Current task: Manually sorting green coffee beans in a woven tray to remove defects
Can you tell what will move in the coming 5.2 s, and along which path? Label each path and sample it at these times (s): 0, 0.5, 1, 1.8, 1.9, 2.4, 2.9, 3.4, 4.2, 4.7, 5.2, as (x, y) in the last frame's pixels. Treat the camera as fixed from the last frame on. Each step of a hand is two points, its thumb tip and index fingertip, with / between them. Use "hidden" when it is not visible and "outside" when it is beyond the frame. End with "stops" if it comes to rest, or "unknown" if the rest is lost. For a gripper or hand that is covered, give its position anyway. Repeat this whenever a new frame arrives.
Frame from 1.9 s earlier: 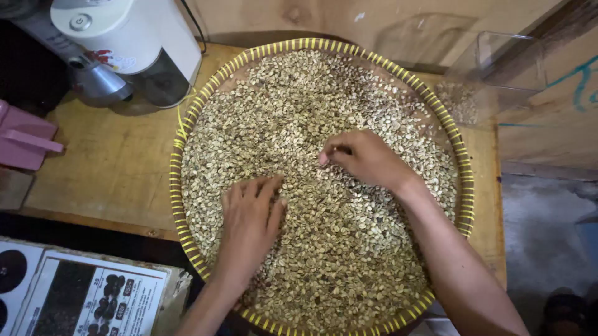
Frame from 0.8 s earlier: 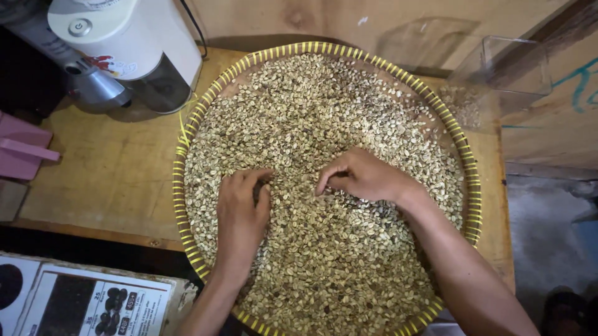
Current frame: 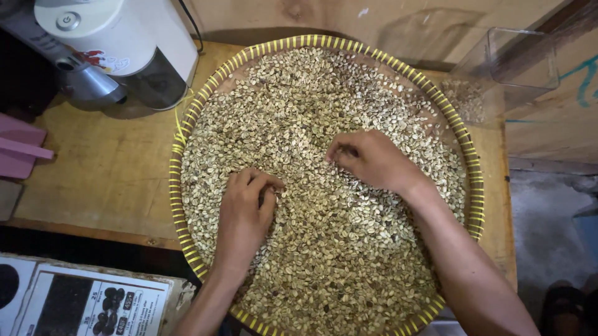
left hand: (269, 194)/(281, 194) (273, 195)/(280, 188) (274, 197)/(288, 186) (269, 195)/(274, 190) (266, 194)/(271, 185) (271, 194)/(275, 189) (264, 192)/(268, 186) (260, 186)/(264, 179) (262, 190)/(269, 176) (260, 191)/(271, 178) (275, 177)/(274, 174)
right hand: (340, 159)/(326, 158) (320, 205)/(306, 205) (322, 186)/(301, 185) (311, 189)/(301, 190) (312, 180)/(303, 182) (305, 185)/(295, 173) (299, 185)/(286, 184) (299, 182)/(291, 186) (300, 191)/(301, 190) (317, 145)/(316, 153) (313, 148)/(311, 157)

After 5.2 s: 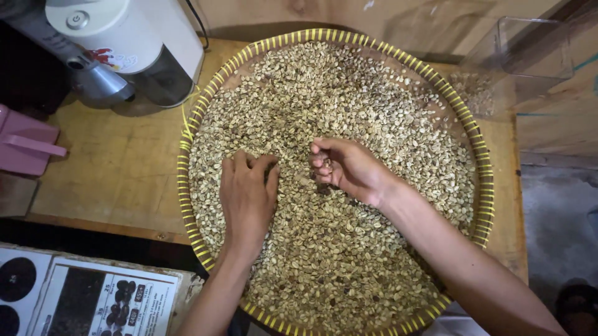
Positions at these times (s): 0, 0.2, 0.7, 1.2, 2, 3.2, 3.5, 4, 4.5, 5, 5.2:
small bunch of green coffee beans: (326, 165) (326, 165) (319, 176) hidden hidden hidden hidden hidden hidden hidden hidden
left hand: (280, 172)/(279, 169) (279, 172)/(275, 172) (290, 169)/(284, 171) (278, 174)/(284, 167) (258, 174)/(268, 162) (277, 177)/(282, 166) (282, 182)/(286, 171) (283, 184)/(286, 173) (286, 181)/(289, 172) (306, 193)/(310, 180) (318, 198)/(322, 175)
right hand: (317, 142)/(315, 152) (317, 141)/(315, 150) (311, 146)/(288, 160) (339, 116)/(337, 133) (313, 162)/(300, 157) (345, 154)/(339, 146) (348, 158)/(332, 153) (349, 174)/(330, 176) (351, 147)/(345, 142) (337, 166)/(325, 160) (325, 169)/(321, 164)

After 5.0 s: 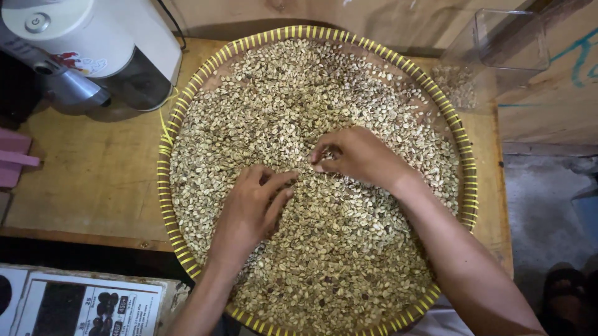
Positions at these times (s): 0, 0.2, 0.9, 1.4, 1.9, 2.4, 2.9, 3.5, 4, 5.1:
left hand: (290, 195)/(294, 181) (302, 200)/(306, 176) (293, 192)/(288, 183) (284, 188)/(286, 172) (289, 190)/(284, 185) (290, 189)/(285, 185) (288, 190)/(286, 178) (289, 190)/(285, 176) (286, 191)/(284, 177) (287, 184)/(285, 172)
right hand: (320, 166)/(309, 160) (308, 170)/(304, 165) (328, 154)/(322, 149) (322, 168)/(305, 166) (342, 143)/(332, 140) (321, 166)/(312, 163) (338, 141)/(325, 129) (316, 148)/(305, 143) (312, 151)/(304, 145) (313, 152)/(304, 156)

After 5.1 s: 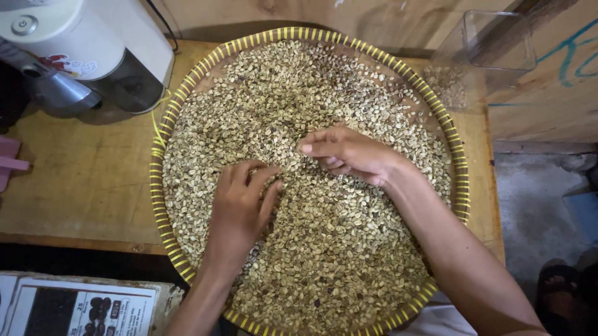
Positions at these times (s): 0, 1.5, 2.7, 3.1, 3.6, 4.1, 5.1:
left hand: (281, 185)/(279, 173) (277, 185)/(277, 181) (278, 186)/(280, 180) (278, 186)/(278, 177) (288, 197)/(289, 180) stops
right hand: (306, 153)/(297, 157) (327, 114)/(311, 127) (306, 140)/(302, 138) (344, 105)/(340, 115) (329, 133)/(322, 140) (323, 162)/(312, 155) (321, 135)/(315, 149)

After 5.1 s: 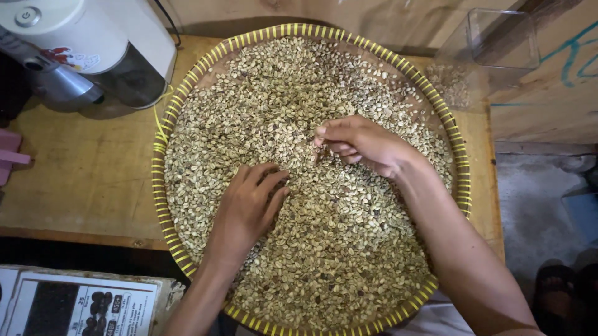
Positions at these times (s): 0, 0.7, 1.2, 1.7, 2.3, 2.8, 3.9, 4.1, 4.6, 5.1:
left hand: (288, 191)/(288, 177) (258, 180)/(261, 163) (258, 184)/(254, 164) (259, 182)/(262, 165) (263, 182)/(267, 171) (263, 183)/(267, 173) (268, 185)/(271, 171) (267, 182)/(271, 170) (267, 184)/(270, 175) (271, 181)/(274, 169)
right hand: (324, 132)/(318, 146) (296, 173)/(273, 166) (304, 155)/(278, 133) (312, 149)/(289, 150) (290, 166)/(280, 158) (279, 170)/(273, 168) (292, 127)/(292, 141) (282, 165)/(275, 165) (283, 179)/(279, 177) (294, 166)/(296, 166)

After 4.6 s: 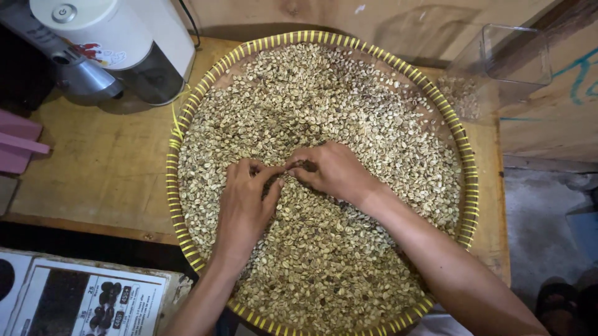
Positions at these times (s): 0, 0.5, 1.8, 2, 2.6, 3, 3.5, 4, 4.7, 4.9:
left hand: (279, 185)/(282, 176) (283, 183)/(286, 171) (270, 187)/(278, 176) (270, 186)/(278, 178) (270, 183)/(277, 170) (272, 184)/(278, 168) (273, 182)/(279, 169) (275, 183)/(280, 170) (287, 181)/(287, 163) (284, 186)/(293, 182)
right hand: (295, 181)/(291, 179) (307, 169)/(308, 169) (292, 171)/(286, 172) (292, 172)/(289, 174) (295, 175)/(295, 167) (292, 175)/(296, 168) (292, 171)/(297, 167) (292, 174)/(297, 171) (347, 103)/(337, 115) (325, 122)/(326, 124)

